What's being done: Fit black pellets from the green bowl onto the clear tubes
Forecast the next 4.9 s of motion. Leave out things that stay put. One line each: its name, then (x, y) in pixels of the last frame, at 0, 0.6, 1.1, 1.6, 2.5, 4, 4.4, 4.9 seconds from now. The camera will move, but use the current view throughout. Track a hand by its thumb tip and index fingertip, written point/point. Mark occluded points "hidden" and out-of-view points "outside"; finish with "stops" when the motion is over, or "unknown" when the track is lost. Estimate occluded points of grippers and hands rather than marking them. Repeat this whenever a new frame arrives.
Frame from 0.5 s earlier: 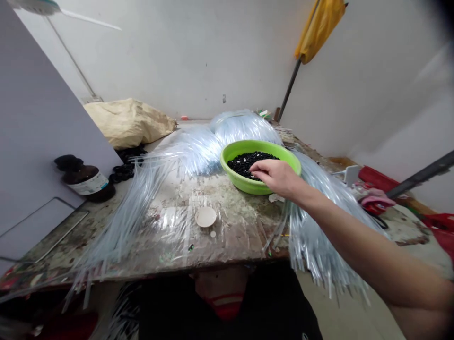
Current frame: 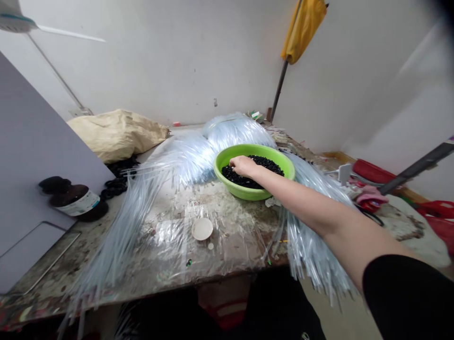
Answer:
clear plastic tube: hidden (160, 253) (195, 241) (206, 257) (205, 259) (200, 261) (189, 265) (153, 281)
small black pellet: hidden hidden (222, 237) (213, 256) (212, 257) (204, 258) (209, 244) (210, 226)
right hand: (230, 170)/(230, 166) (231, 166)/(232, 166) (226, 238)/(225, 245) (212, 266)/(218, 269) (216, 257)/(213, 261) (209, 257)/(206, 264) (213, 243)/(211, 247) (213, 225)/(211, 229)

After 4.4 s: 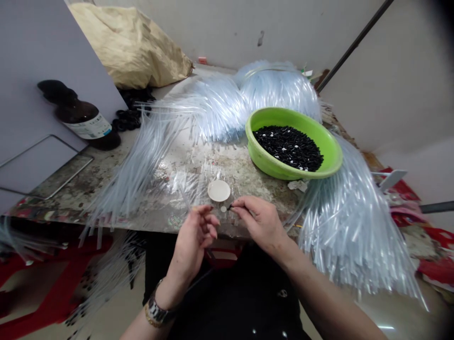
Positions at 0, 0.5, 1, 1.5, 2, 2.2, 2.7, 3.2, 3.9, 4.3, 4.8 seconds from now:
clear plastic tube: (206, 222) (168, 227) (123, 232) (199, 221) (203, 217) (204, 217) (204, 214) (210, 215) (214, 217) (215, 219) (216, 221)
small black pellet: (229, 208) (229, 189) (225, 190) (224, 184) (223, 185) (223, 186) (221, 187) (221, 200) (220, 212) (221, 214) (221, 218)
right hand: (234, 208)/(230, 211) (233, 189)/(230, 192) (228, 190)/(227, 194) (227, 191)/(229, 193) (225, 191)/(226, 194) (224, 193)/(226, 196) (227, 186)/(224, 190) (225, 200)/(224, 205) (224, 212)/(224, 218) (225, 213)/(225, 219) (227, 217)/(226, 224)

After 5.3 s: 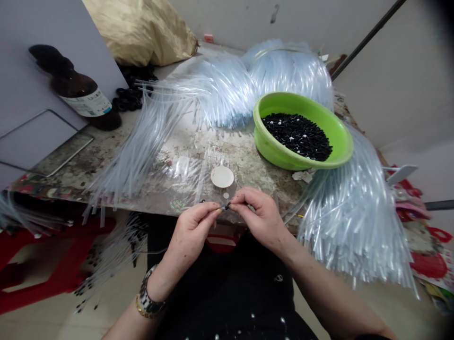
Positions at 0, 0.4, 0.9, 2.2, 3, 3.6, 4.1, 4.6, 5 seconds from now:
clear plastic tube: (221, 208) (223, 207) (223, 207) (224, 209) (225, 211) (226, 211) (227, 211) stops
small black pellet: (228, 205) (228, 205) (228, 203) (229, 207) (230, 208) (230, 209) (232, 208) (234, 210) (234, 211)
left hand: (219, 211)/(224, 214) (222, 211)/(225, 219) (222, 210)/(225, 219) (222, 212)/(228, 213) (225, 212)/(228, 222) (225, 212)/(228, 222) (226, 211)/(225, 225) (229, 214)/(230, 225) (231, 214)/(231, 226)

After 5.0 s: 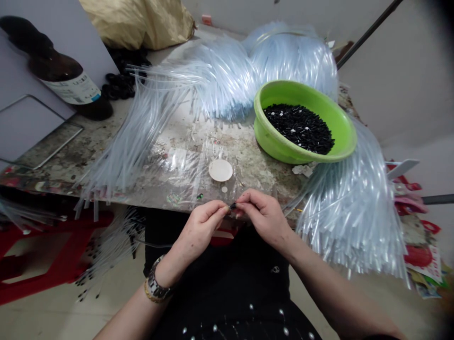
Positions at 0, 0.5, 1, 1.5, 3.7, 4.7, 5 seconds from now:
small black pellet: (233, 206) (233, 208) (239, 203) (239, 196) hidden hidden hidden
left hand: (230, 208)/(229, 221) (230, 209)/(230, 220) (237, 208)/(235, 220) (238, 207)/(238, 206) (245, 217)/(237, 211) (144, 127)/(143, 131) (143, 126)/(143, 130)
right hand: (238, 203)/(237, 210) (238, 205)/(237, 211) (245, 203)/(240, 206) (296, 185)/(288, 179) (359, 122)/(357, 122) (331, 208)/(318, 199) (314, 219)/(301, 212)

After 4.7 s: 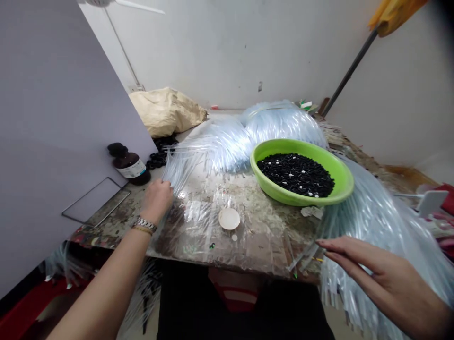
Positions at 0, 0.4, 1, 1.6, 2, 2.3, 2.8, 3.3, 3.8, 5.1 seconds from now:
clear plastic tube: hidden (169, 182) (170, 208) (172, 265) (212, 291) (229, 268) (232, 255) (237, 262) (234, 256) (240, 253)
right hand: (333, 257)/(319, 247) (323, 271)/(309, 262) (268, 274)/(257, 270) (243, 254)/(238, 257) (230, 276)/(230, 284) (237, 265)/(231, 265) (292, 173)/(286, 173) (279, 179)/(281, 176) (298, 171)/(290, 167) (247, 250)/(247, 255)

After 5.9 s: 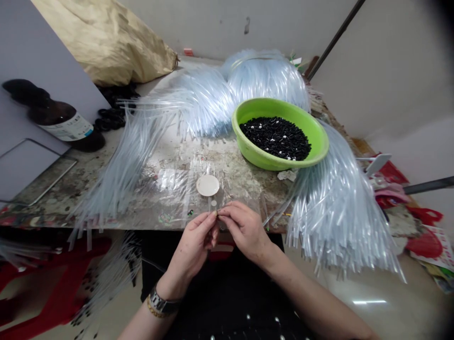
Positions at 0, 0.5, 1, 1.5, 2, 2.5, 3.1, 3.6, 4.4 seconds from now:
clear plastic tube: (214, 214) (214, 214) (214, 215) (212, 214) (203, 214) stops
small black pellet: (218, 213) (217, 213) (218, 213) (217, 213) (220, 186) (217, 183) hidden hidden (213, 194)
left hand: (218, 214)/(219, 224) (217, 213)/(218, 224) (217, 215)/(218, 224) (214, 214)/(216, 222) (205, 216)/(211, 222) (204, 218)/(209, 225) (204, 219)/(208, 225) (204, 218)/(208, 224) (204, 217)/(207, 222)
right hand: (223, 217)/(215, 219) (223, 214)/(216, 218) (223, 217)/(218, 216) (222, 212)/(220, 217) (224, 184)/(222, 188) (220, 183)/(219, 185) (213, 186)/(214, 188) (212, 188)/(213, 190) (216, 192)/(215, 197)

